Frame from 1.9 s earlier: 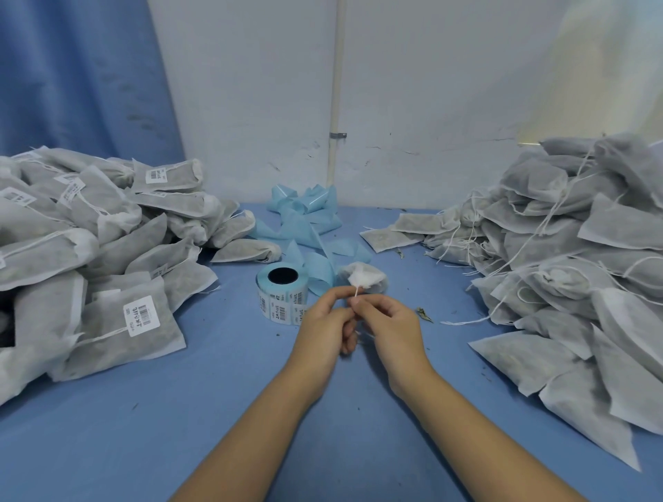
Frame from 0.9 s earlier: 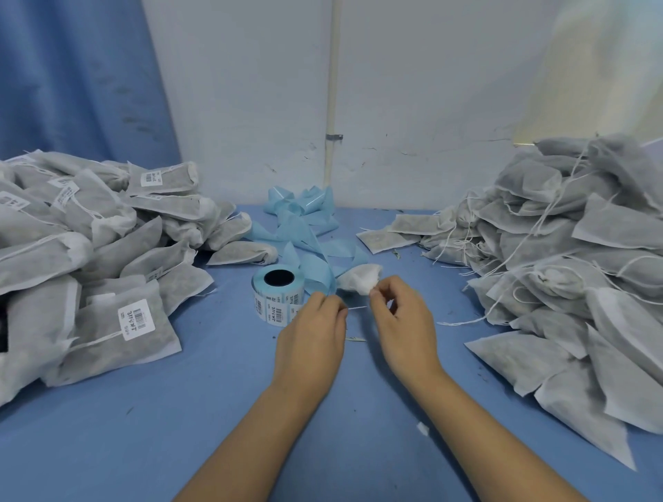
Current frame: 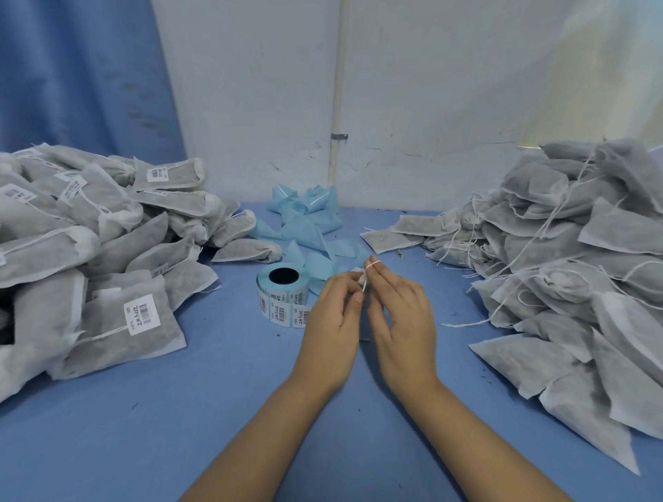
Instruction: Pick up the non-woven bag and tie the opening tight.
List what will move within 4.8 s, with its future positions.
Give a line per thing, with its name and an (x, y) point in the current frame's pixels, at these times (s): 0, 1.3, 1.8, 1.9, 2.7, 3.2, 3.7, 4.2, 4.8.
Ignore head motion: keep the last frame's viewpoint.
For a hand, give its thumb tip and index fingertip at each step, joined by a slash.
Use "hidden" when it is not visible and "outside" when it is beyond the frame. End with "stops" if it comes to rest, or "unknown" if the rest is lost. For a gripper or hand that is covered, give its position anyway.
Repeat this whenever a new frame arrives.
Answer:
white non-woven drawstring bag: (363, 282) (362, 286) (358, 302) (358, 303) (352, 296) (350, 305) (348, 300) (339, 271) (340, 274)
left hand: (356, 293)/(367, 298) (346, 291)/(355, 297) (359, 298)/(367, 301) (358, 298)/(367, 301) (338, 285)/(345, 292) (336, 289)/(344, 292) (328, 290)/(328, 281) (307, 238)/(313, 254) (357, 280)/(322, 263)
right hand: (372, 297)/(366, 263) (356, 301)/(354, 306) (375, 290)/(380, 291) (383, 286)/(385, 286) (353, 312)/(358, 319) (388, 280)/(390, 284) (392, 292)/(388, 287) (357, 293)/(369, 293) (358, 294)/(367, 300)

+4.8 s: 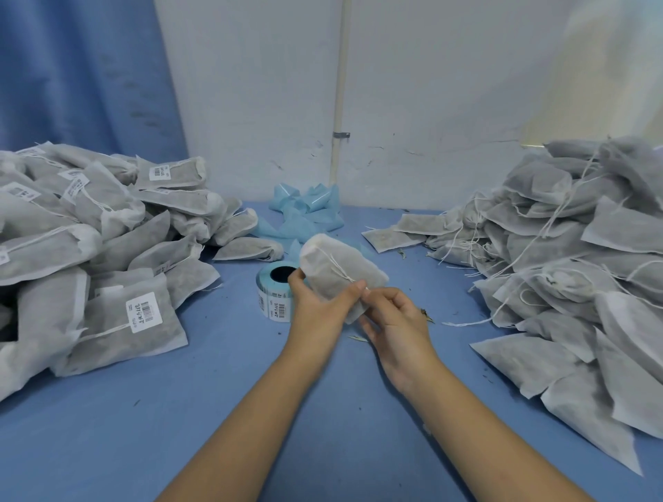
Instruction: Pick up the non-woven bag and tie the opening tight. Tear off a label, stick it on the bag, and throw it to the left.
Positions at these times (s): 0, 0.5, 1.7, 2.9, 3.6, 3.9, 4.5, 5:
white non-woven drawstring bag: (341, 272) (322, 268) (300, 327) (322, 339) (322, 339) (322, 335) (310, 298) (311, 294)
white barcode label: hidden hidden (343, 297) hidden hidden (367, 282) (316, 324) (319, 319)
left hand: (358, 279)/(323, 262) (319, 260)/(318, 259) (289, 302)/(310, 296) (318, 333)/(343, 301) (315, 329)/(338, 300) (315, 326)/(335, 284) (314, 299)/(305, 262) (316, 293)/(317, 270)
right hand: (359, 292)/(368, 298) (338, 309)/(359, 294) (367, 288)/(366, 291) (344, 299)/(336, 291) (363, 287)/(358, 286) (377, 290)/(373, 284) (333, 314)/(326, 282) (302, 320)/(326, 271)

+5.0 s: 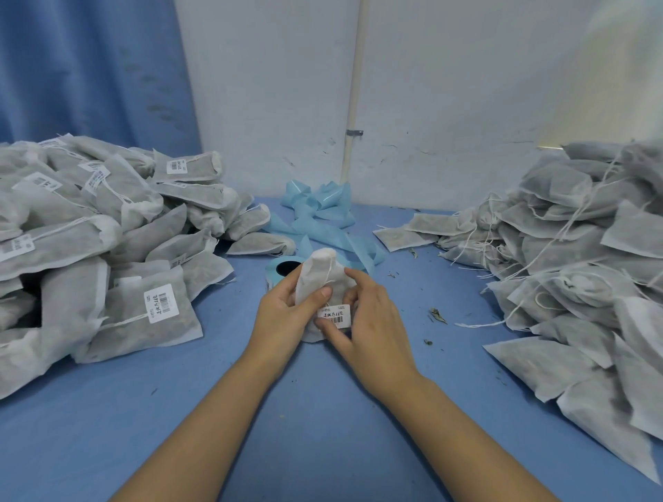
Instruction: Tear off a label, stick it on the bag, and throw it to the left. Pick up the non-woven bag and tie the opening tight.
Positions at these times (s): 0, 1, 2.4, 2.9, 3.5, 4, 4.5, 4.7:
white non-woven drawstring bag: (324, 291) (339, 274) (155, 148) stops
white non-woven drawstring bag: (589, 288) (589, 288) (589, 288) (588, 285) (396, 277) (408, 282) (395, 279) (395, 283)
white barcode label: (334, 316) (346, 294) hidden hidden hidden hidden hidden hidden
left hand: (331, 289)/(332, 267) (337, 290)/(344, 291) (440, 298)/(467, 291) (426, 304)/(449, 294) (372, 292)/(378, 277) (384, 300)/(389, 304) (381, 323)/(399, 296) (378, 323)/(387, 298)
right hand: (317, 316)/(341, 268) (355, 274)/(342, 286) (491, 292)/(531, 289) (512, 284)/(566, 274) (394, 298)/(383, 270) (403, 295)/(392, 274) (385, 306)/(376, 313) (396, 304)/(387, 303)

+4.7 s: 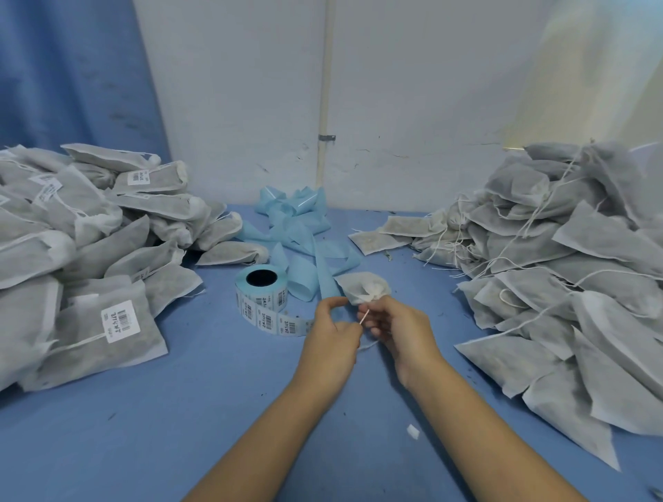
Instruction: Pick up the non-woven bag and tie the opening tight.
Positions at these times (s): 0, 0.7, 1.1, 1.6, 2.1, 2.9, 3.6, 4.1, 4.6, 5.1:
white non-woven drawstring bag: (364, 288) (363, 284) (365, 284) (382, 283) (360, 288) (367, 284) (360, 275) (348, 264) (347, 298) (353, 303)
left hand: (350, 329)/(358, 302) (304, 311)/(300, 314) (308, 301)/(306, 275) (336, 318)/(347, 287) (335, 309)/(339, 313) (347, 314)/(348, 323) (347, 306)/(358, 317) (336, 291)/(346, 295) (347, 304)/(350, 319) (322, 290)/(328, 302)
right hand: (368, 308)/(358, 308) (372, 302)/(361, 304) (371, 300)/(361, 305) (385, 291)/(377, 295) (349, 310)/(343, 316) (373, 295)/(366, 295) (361, 304)/(350, 297) (359, 320)/(353, 280) (362, 295)/(354, 281) (342, 305)/(342, 303)

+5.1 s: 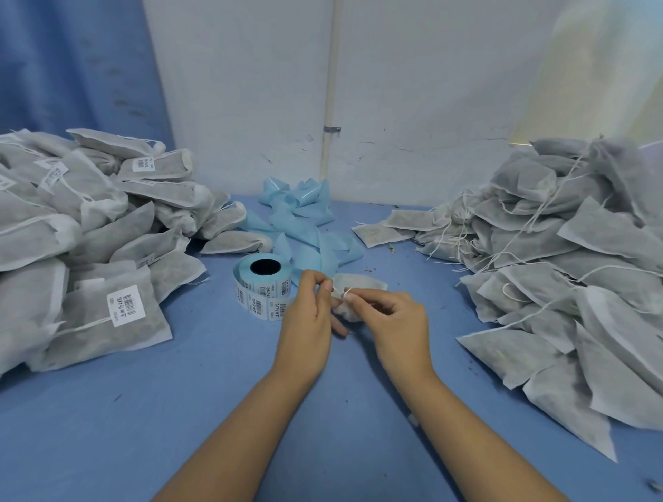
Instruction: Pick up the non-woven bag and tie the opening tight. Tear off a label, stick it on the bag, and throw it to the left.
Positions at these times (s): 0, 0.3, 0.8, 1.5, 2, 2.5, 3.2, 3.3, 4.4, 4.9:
white non-woven drawstring bag: (357, 292) (359, 285) (358, 281) (350, 285) (357, 289) (339, 263) (334, 280) (333, 280) (290, 324) (296, 325)
left hand: (326, 280)/(333, 291) (338, 285)/(346, 289) (338, 285)/(346, 292) (349, 291)/(357, 296) (341, 315)/(348, 292) (302, 258)/(302, 234) (317, 267)/(301, 231) (328, 268)/(293, 230) (277, 311)/(291, 270) (284, 321)/(301, 302)
right hand: (346, 295)/(346, 292) (342, 299)/(340, 303) (347, 297)/(343, 302) (377, 284)/(373, 279) (387, 281)/(383, 283) (364, 280)/(372, 277) (347, 288)/(355, 290) (346, 289)/(353, 290) (328, 291)/(319, 287) (343, 293)/(339, 258)

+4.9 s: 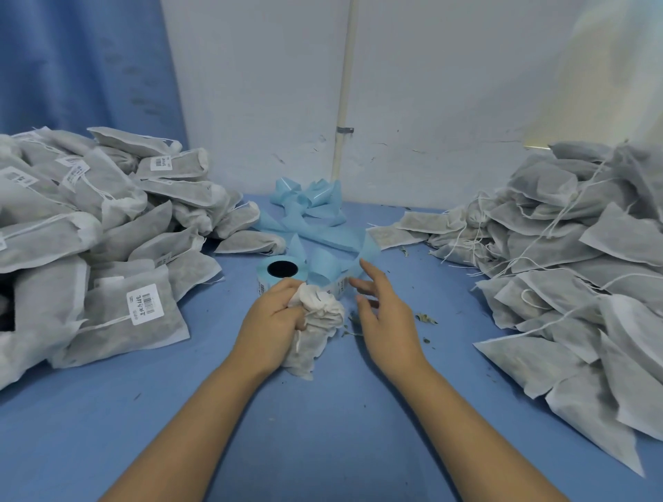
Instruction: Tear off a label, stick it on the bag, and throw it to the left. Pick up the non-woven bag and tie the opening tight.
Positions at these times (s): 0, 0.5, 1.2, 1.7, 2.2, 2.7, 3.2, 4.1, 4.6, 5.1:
white non-woven drawstring bag: (313, 327) (314, 328) (308, 296) (304, 296) (321, 292) (334, 275) (178, 156) (147, 156) stops
white non-woven drawstring bag: (531, 362) (531, 362) (531, 362) (531, 362) (531, 362) (531, 362) (531, 362) (531, 362) (545, 356) (455, 277)
white barcode label: hidden hidden (350, 289) (316, 322) (334, 310) (337, 294) hidden hidden hidden hidden
left hand: (301, 323)/(318, 305) (302, 326)/(318, 308) (308, 294)/(303, 265) (313, 294)/(309, 267) (330, 285)/(321, 264) (331, 300)/(337, 292) (263, 225)/(256, 206) (466, 314)/(488, 307) (510, 348)/(527, 335) (401, 273)/(431, 265)
right hand: (359, 296)/(355, 261) (345, 293)/(340, 286) (363, 289)/(366, 269) (314, 308)/(315, 267) (312, 303)/(330, 297) (345, 275)/(342, 290) (347, 279)/(335, 294) unknown

